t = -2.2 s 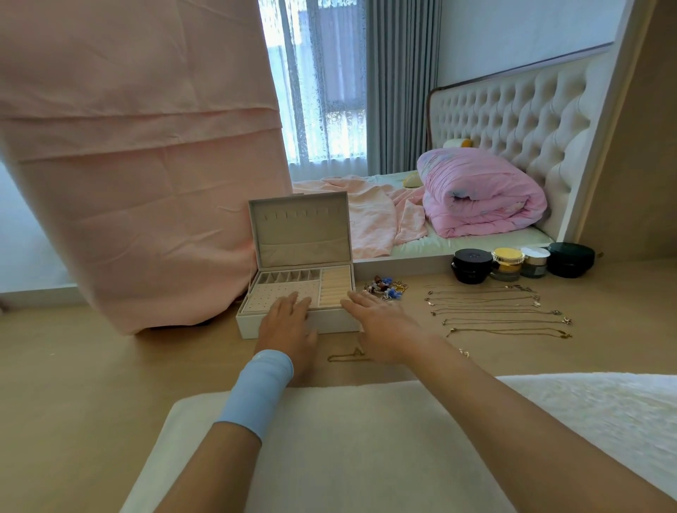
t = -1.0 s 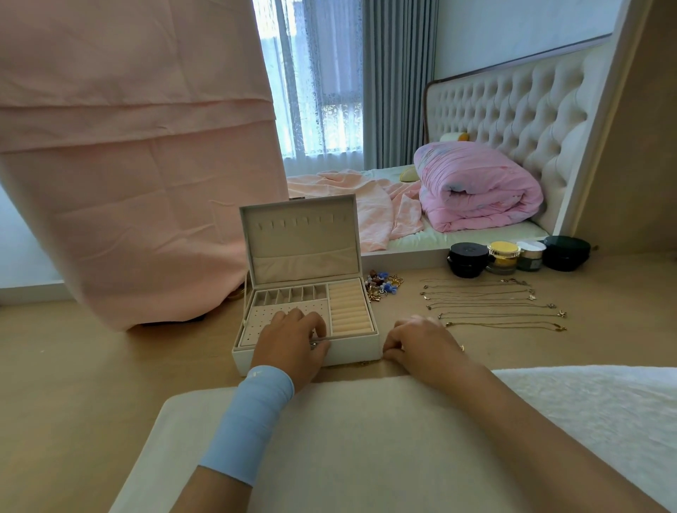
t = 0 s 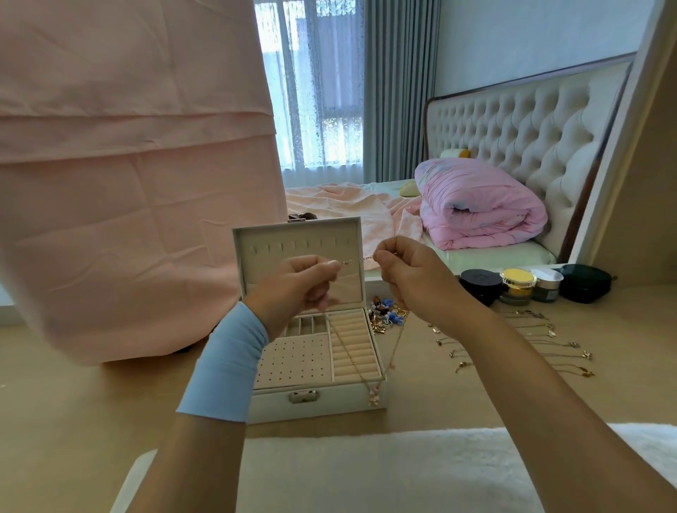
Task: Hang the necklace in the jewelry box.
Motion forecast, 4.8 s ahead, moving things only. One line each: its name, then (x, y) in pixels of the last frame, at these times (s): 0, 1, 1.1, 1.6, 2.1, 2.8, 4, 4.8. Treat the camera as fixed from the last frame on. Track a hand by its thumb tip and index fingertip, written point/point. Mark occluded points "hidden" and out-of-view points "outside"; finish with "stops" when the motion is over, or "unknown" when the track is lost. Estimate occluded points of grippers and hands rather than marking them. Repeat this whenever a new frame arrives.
gold necklace with charms: (373, 370) (336, 303) (334, 303) (334, 300) (341, 300) (343, 248) (344, 256) (344, 256)
gold necklace with small pendant: (545, 368) (545, 368) (545, 368) (545, 368) (545, 368) (545, 368) (545, 368) (507, 364)
left hand: (339, 266)/(335, 285) (331, 247)/(325, 266) (331, 247)/(324, 268) (339, 282)/(351, 289) (353, 283)/(357, 291) (335, 277)/(336, 267) (353, 275)/(355, 268) (463, 357)/(460, 353)
right hand: (377, 253)/(373, 263) (353, 237)/(352, 240) (351, 243)/(351, 247) (336, 270)/(336, 288) (343, 255)/(341, 265) (342, 255)/(337, 258) (360, 270)/(351, 270) (473, 367)/(473, 358)

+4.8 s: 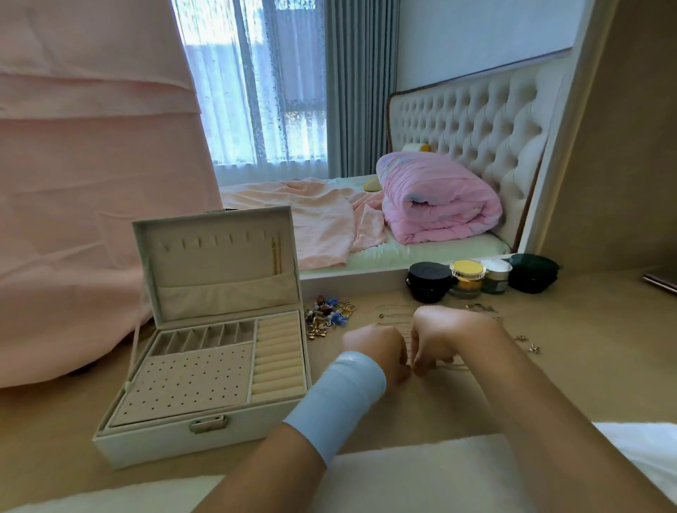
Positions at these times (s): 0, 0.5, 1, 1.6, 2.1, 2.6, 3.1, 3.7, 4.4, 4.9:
gold necklace with small pendant: (455, 366) (443, 369) (345, 352) (265, 314) (267, 327) (240, 247) (252, 270) (253, 255) (266, 285) (255, 262)
left hand: (408, 361)/(405, 356) (385, 329)/(383, 331) (316, 268)/(325, 279) (221, 219)/(232, 232) (233, 245)/(236, 252) (234, 240)/(231, 254) (228, 249)/(235, 262) (249, 265)/(250, 277) (249, 280)/(256, 273) (251, 286)/(253, 286)
right hand: (419, 371)/(419, 362) (396, 361)/(397, 361) (328, 293)/(325, 310) (241, 240)/(232, 250) (262, 253)/(254, 268) (262, 234)/(262, 236) (270, 221)/(268, 223) (261, 253)/(265, 262) (272, 287)/(286, 298) (261, 247)/(263, 263)

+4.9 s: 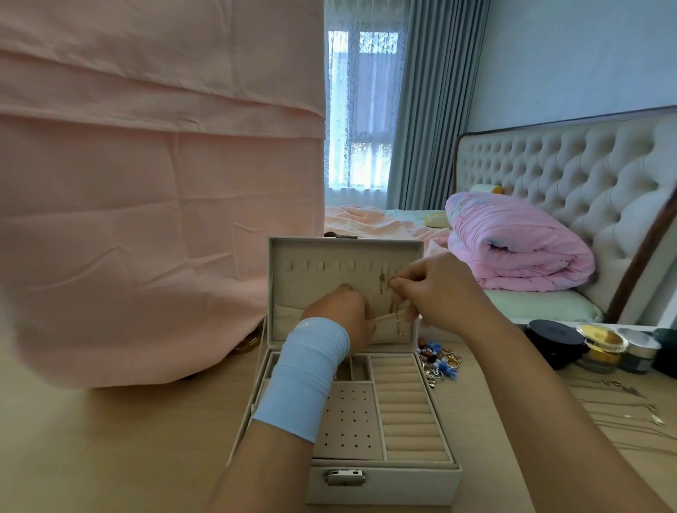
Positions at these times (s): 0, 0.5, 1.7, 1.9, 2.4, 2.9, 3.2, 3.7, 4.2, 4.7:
thin silver pendant necklace: (640, 448) (640, 448) (629, 456) (611, 463) (601, 460) (578, 429) (489, 428) (379, 304) (358, 284) (365, 315)
left hand: (372, 319)/(368, 318) (368, 318)/(369, 318) (523, 431)/(530, 431) (510, 433)/(509, 437) (487, 377)/(483, 386) (463, 326)/(463, 350) (445, 305)/(447, 340) (360, 267)/(367, 288) (338, 267)/(340, 286) (346, 290)/(343, 307)
right hand: (394, 281)/(395, 298) (377, 308)/(369, 310) (546, 431)/(536, 426) (535, 437)/(526, 430) (499, 398)/(496, 408) (483, 338)/(480, 358) (473, 315)/(468, 334) (391, 267)/(389, 274) (376, 251)/(375, 251) (382, 291)/(376, 303)

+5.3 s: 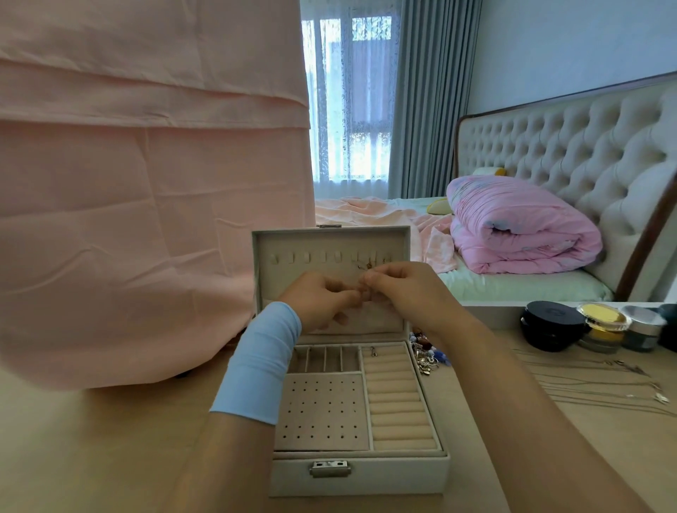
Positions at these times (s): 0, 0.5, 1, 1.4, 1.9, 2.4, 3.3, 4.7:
thin silver pendant necklace: (366, 307) (366, 309) (363, 302) (355, 283) (353, 282) (354, 273) stops
silver necklace with round pendant: (608, 403) (608, 403) (608, 403) (608, 403) (608, 403) (608, 403) (626, 431) (456, 355)
left hand: (362, 290)/(366, 295) (371, 294)/(373, 299) (353, 287)/(360, 280) (351, 304)/(354, 300) (349, 311)/(345, 316) (435, 315)/(434, 310) (500, 405)/(502, 407) (397, 305)/(393, 311)
right hand: (363, 274)/(356, 280) (374, 310)/(376, 327) (364, 310)/(370, 325) (365, 264)/(363, 273) (361, 299)/(351, 298) (452, 328)/(443, 328) (522, 413)/(513, 403) (424, 299)/(419, 313)

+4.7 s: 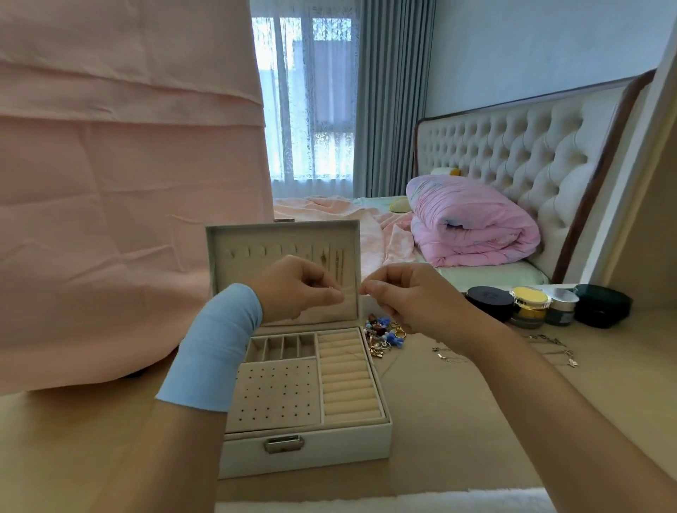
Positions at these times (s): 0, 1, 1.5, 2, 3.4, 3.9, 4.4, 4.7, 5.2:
silver necklace with round pendant: (358, 312) (293, 305) (290, 303) (296, 303) (289, 273) stops
thin necklace with pale pendant: (455, 358) (455, 358) (455, 358) (455, 358) (455, 358) (455, 358) (455, 358) (455, 358) (504, 370)
left hand: (343, 291)/(341, 297) (264, 247)/(265, 269) (280, 273)/(281, 290) (288, 289)/(295, 293) (283, 307)/(285, 301) (286, 304)/(285, 299) (362, 291)/(362, 291) (431, 340)/(434, 341) (434, 363)/(441, 366)
right hand: (367, 284)/(363, 297) (303, 234)/(300, 233) (298, 276)/(297, 289) (297, 271)/(293, 285) (289, 241)/(286, 251) (297, 291)/(289, 290) (391, 301)/(382, 298) (452, 341)/(442, 344) (460, 364)/(454, 364)

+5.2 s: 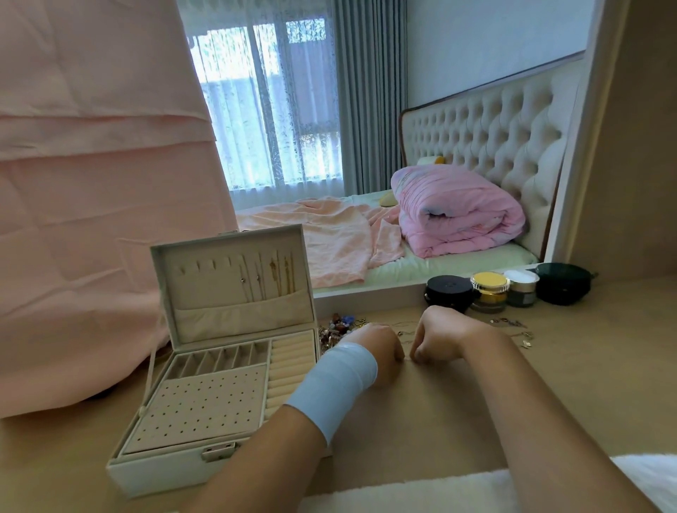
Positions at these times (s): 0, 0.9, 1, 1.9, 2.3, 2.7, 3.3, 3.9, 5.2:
thin necklace with pale pendant: (423, 361) (430, 365) (409, 365) (208, 312) (150, 280) (162, 317) (154, 312) (158, 318) (137, 299)
left hand: (390, 357)/(400, 360) (373, 320)/(375, 330) (361, 313)/(368, 321) (258, 263)/(263, 278) (203, 267)/(200, 281) (197, 264)/(202, 278) (215, 281)/(218, 296) (229, 299)/(237, 295) (220, 313)/(230, 310)
right hand: (417, 356)/(412, 356) (382, 331)/(375, 339) (370, 318)/(367, 329) (299, 271)/(290, 286) (230, 268)/(231, 275) (227, 245)/(224, 249) (229, 289)/(228, 306) (229, 284)/(222, 300) (220, 261)/(219, 279)

